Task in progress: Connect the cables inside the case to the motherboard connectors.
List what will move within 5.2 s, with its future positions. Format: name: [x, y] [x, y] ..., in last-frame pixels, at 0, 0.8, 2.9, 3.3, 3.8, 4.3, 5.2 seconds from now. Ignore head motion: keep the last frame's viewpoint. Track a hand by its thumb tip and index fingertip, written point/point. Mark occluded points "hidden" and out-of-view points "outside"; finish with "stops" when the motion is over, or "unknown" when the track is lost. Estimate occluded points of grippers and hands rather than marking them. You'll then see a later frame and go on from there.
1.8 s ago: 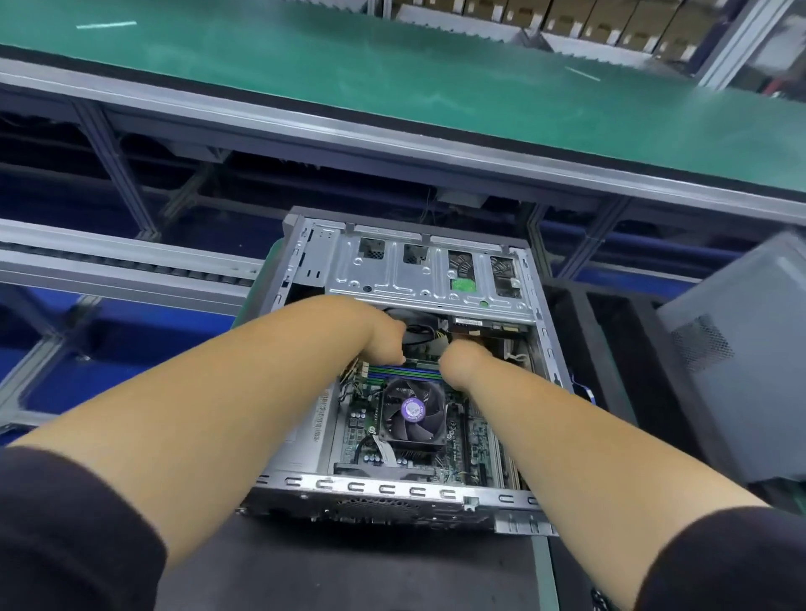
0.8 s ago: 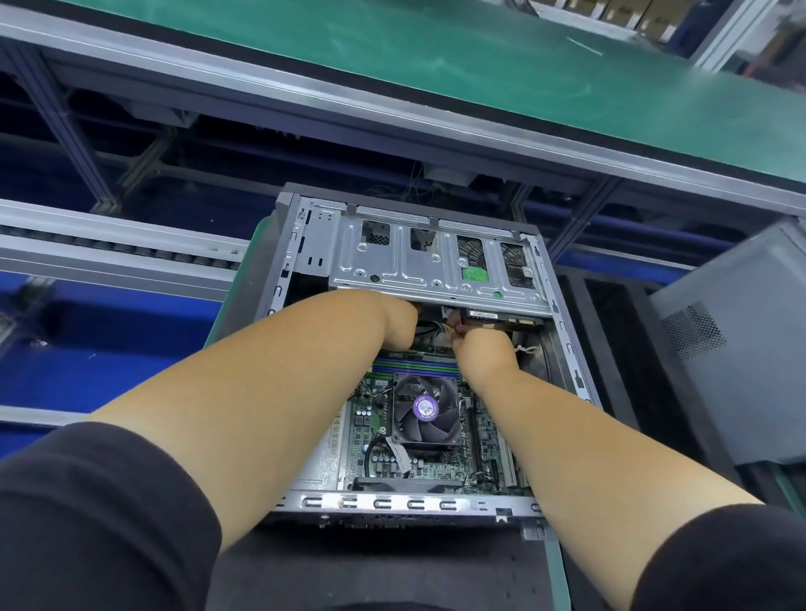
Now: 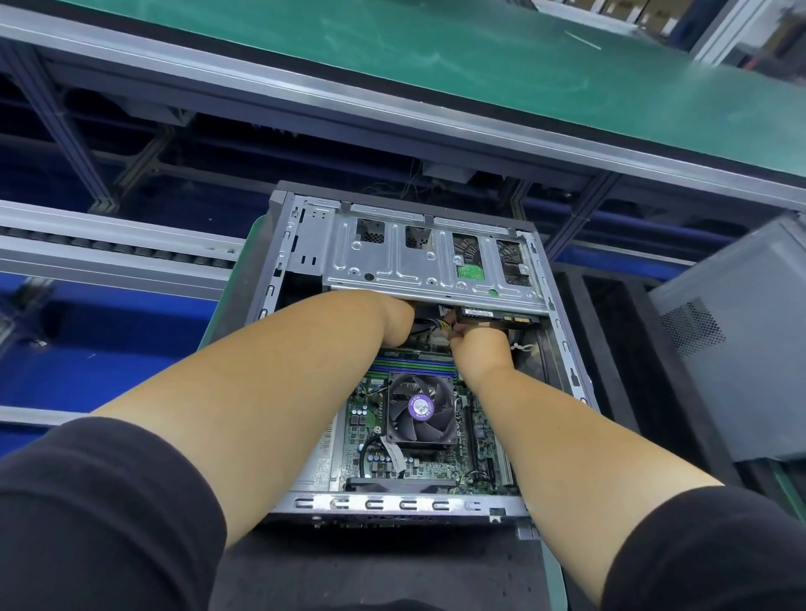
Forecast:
yellow and black power cable bundle: [433, 325] [436, 326] [403, 329] [408, 326] [415, 333] [406, 339] [402, 327]
left hand: [389, 327]/[389, 337] [391, 331]/[392, 335] [348, 330]/[349, 338] [360, 342]/[363, 332] [401, 360]/[406, 352] [393, 360]/[381, 349] [392, 324]/[373, 323]
right hand: [461, 333]/[459, 337] [463, 337]/[463, 337] [459, 345]/[450, 335] [448, 343]/[444, 329] [417, 338]/[436, 309] [413, 341]/[409, 307] [416, 337]/[418, 324]

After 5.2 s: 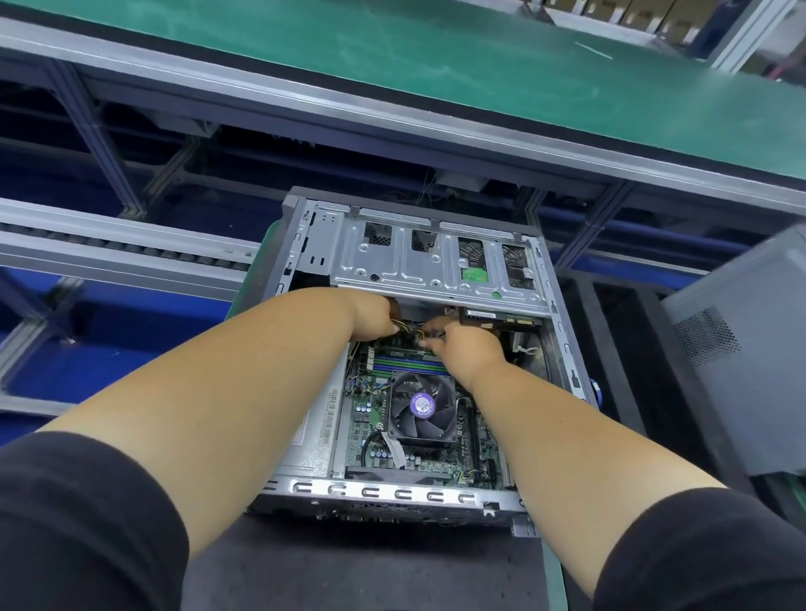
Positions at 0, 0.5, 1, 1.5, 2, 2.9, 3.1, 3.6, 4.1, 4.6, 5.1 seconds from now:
yellow and black power cable bundle: [408, 328] [410, 333] [406, 322] [406, 322] [406, 322] [407, 323] [406, 324] [407, 325] [420, 328] [444, 333] [444, 333]
left hand: [397, 324]/[379, 324] [377, 343]/[387, 340] [374, 334]/[370, 340] [373, 333]/[370, 340] [373, 332]/[371, 339] [376, 324]/[370, 335] [376, 322]/[369, 334] [380, 329]/[375, 337] [404, 345]/[399, 322] [409, 347]/[432, 328] [409, 349]/[433, 338]
right hand: [422, 338]/[425, 326] [428, 334]/[427, 329] [418, 326]/[425, 328] [418, 327]/[424, 329] [419, 328]/[423, 331] [416, 331]/[424, 332] [427, 329]/[427, 326] [419, 332]/[423, 330] [416, 343]/[438, 333] [471, 390]/[476, 401] [468, 381]/[469, 383]

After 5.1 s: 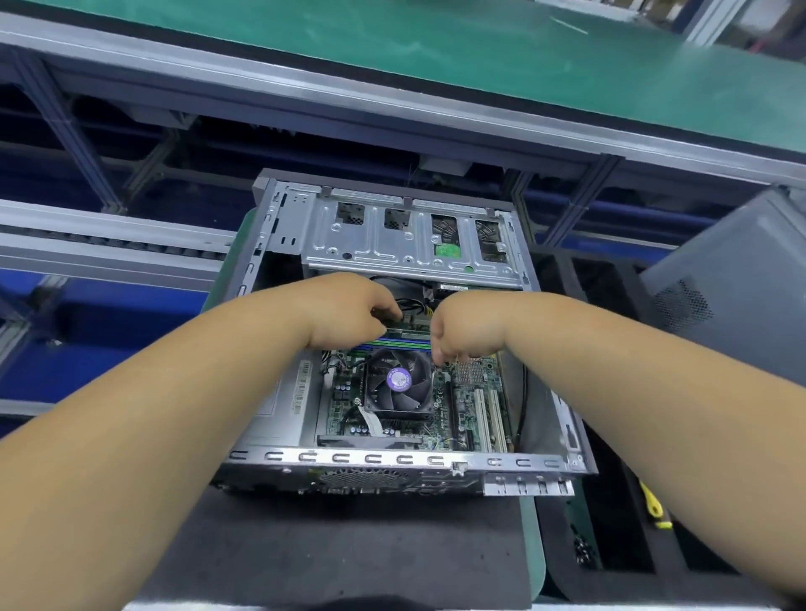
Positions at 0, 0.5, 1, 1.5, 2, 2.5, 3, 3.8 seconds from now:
thin fan cable with white connector: hidden hidden [436, 437] [442, 448] [433, 445] [425, 442] [419, 440] [427, 400]
left hand: [381, 324]/[406, 313] [408, 344]/[423, 342] [380, 349]/[394, 346] [377, 355]/[393, 354] stops
right hand: [441, 353]/[444, 356] [474, 436]/[455, 426] [459, 437]/[457, 438] [484, 464]/[451, 456] unknown

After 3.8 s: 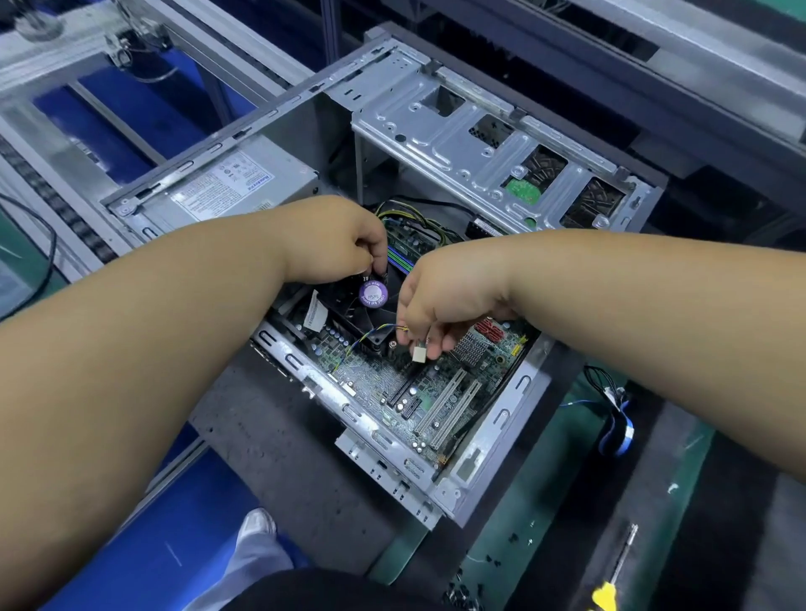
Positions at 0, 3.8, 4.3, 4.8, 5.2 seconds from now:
thin fan cable with white connector: [382, 329] hidden hidden [372, 386] [376, 395]
left hand: [360, 255]/[384, 269] [360, 266]/[379, 277] [359, 263]/[382, 276] [384, 260]/[415, 270] [402, 256]/[424, 281]

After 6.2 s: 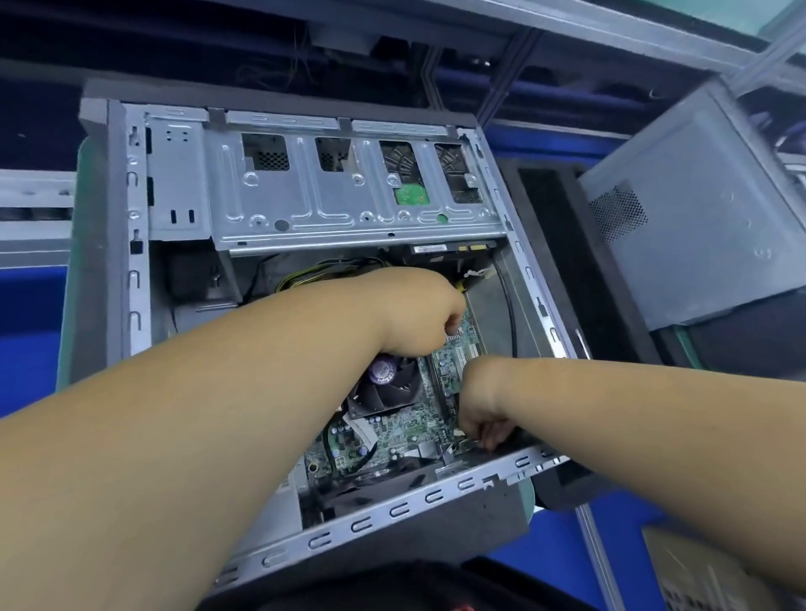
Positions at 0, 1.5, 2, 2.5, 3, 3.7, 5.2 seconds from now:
right hand: [472, 434]/[486, 442] [468, 417]/[479, 430] unknown

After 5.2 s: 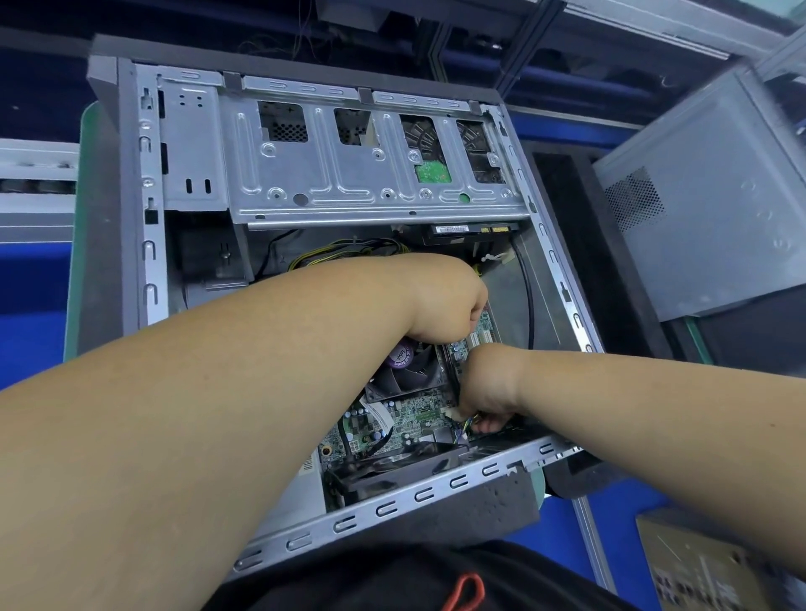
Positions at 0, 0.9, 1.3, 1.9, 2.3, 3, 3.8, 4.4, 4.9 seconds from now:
thin fan cable with white connector: [469, 422] [471, 423] [471, 423] [469, 421] [464, 418] [461, 414] [472, 409] [470, 389] [471, 393]
left hand: [464, 307]/[472, 321] [456, 307]/[462, 320] [453, 308]/[458, 319] [453, 306]/[459, 319] [459, 309]/[466, 320] [455, 309]/[462, 320] [454, 305]/[454, 316] [435, 341]/[448, 340] [458, 351]/[450, 335]
right hand: [464, 405]/[473, 406] [438, 384]/[460, 400] [455, 408]/[468, 406] [460, 406]/[470, 402] [453, 405]/[466, 410] [453, 405]/[461, 403] [461, 382]/[460, 396] [454, 352]/[444, 356] [458, 358]/[457, 362]

